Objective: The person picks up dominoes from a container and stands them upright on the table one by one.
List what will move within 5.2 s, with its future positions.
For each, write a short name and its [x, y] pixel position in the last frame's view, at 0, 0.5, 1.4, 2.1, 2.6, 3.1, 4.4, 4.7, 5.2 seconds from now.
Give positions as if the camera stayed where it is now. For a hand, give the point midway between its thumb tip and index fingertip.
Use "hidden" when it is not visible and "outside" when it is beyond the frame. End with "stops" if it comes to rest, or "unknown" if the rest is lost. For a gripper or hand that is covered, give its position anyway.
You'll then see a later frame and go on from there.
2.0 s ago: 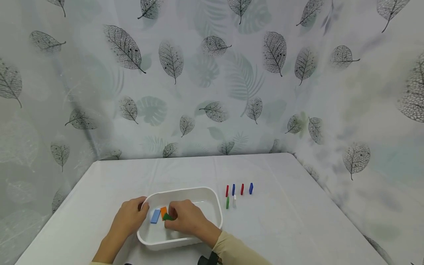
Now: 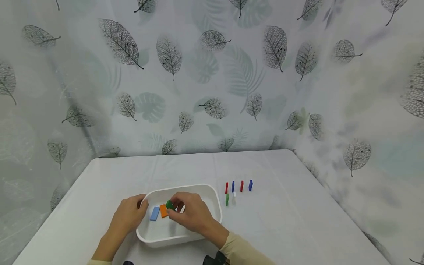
green domino: [170, 205] [173, 203] [190, 195] [205, 190] [216, 187] [228, 183] [242, 188] [242, 191] [242, 194]
right hand: [170, 208] [174, 206] [191, 199] [206, 193] [217, 189] [229, 186] [243, 189] [243, 191] [243, 194]

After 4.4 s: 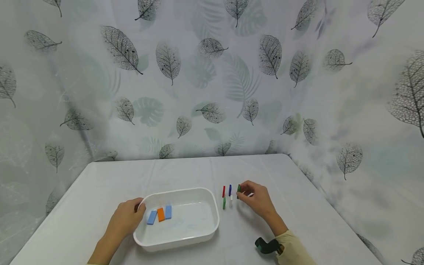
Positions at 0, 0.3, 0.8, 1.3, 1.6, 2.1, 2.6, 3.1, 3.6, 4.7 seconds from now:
right hand: [240, 192] [240, 194] [240, 197] [241, 199] [241, 199] [241, 190] [231, 183] [209, 186] [184, 194] [164, 199]

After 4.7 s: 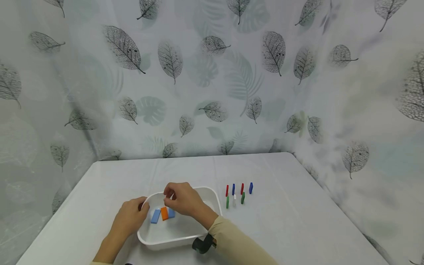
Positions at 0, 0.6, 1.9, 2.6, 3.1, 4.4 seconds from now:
light blue domino: [172, 213] [170, 209] hidden [172, 209] [176, 201] [197, 187]
right hand: [167, 198] [171, 207] [176, 214] [172, 210] [176, 202] [198, 188]

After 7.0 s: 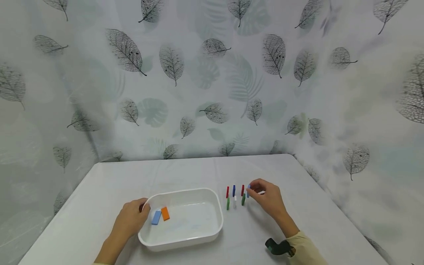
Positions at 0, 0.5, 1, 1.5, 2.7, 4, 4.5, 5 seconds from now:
right hand: [250, 189] [251, 193] [252, 195] [254, 195] [243, 182] [172, 195] [164, 201] [162, 207]

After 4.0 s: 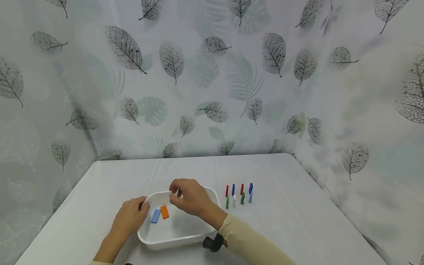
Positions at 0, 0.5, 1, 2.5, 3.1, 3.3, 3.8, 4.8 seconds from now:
orange domino: [164, 212] [164, 212] [164, 212] hidden hidden [164, 214] [167, 210] [178, 195]
right hand: [172, 194] [163, 200] [162, 205] [168, 217] [166, 218] [165, 217] [167, 212] [178, 196]

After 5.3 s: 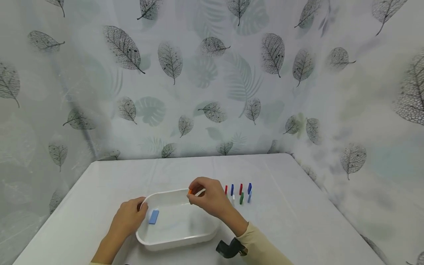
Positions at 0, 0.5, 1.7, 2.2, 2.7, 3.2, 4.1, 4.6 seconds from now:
orange domino: [190, 194] [202, 193] [223, 195] [225, 205] [226, 209] [226, 211] [226, 214] hidden
right hand: [190, 193] [203, 191] [224, 192] [227, 203] [227, 207] [227, 210] [228, 205] [205, 201]

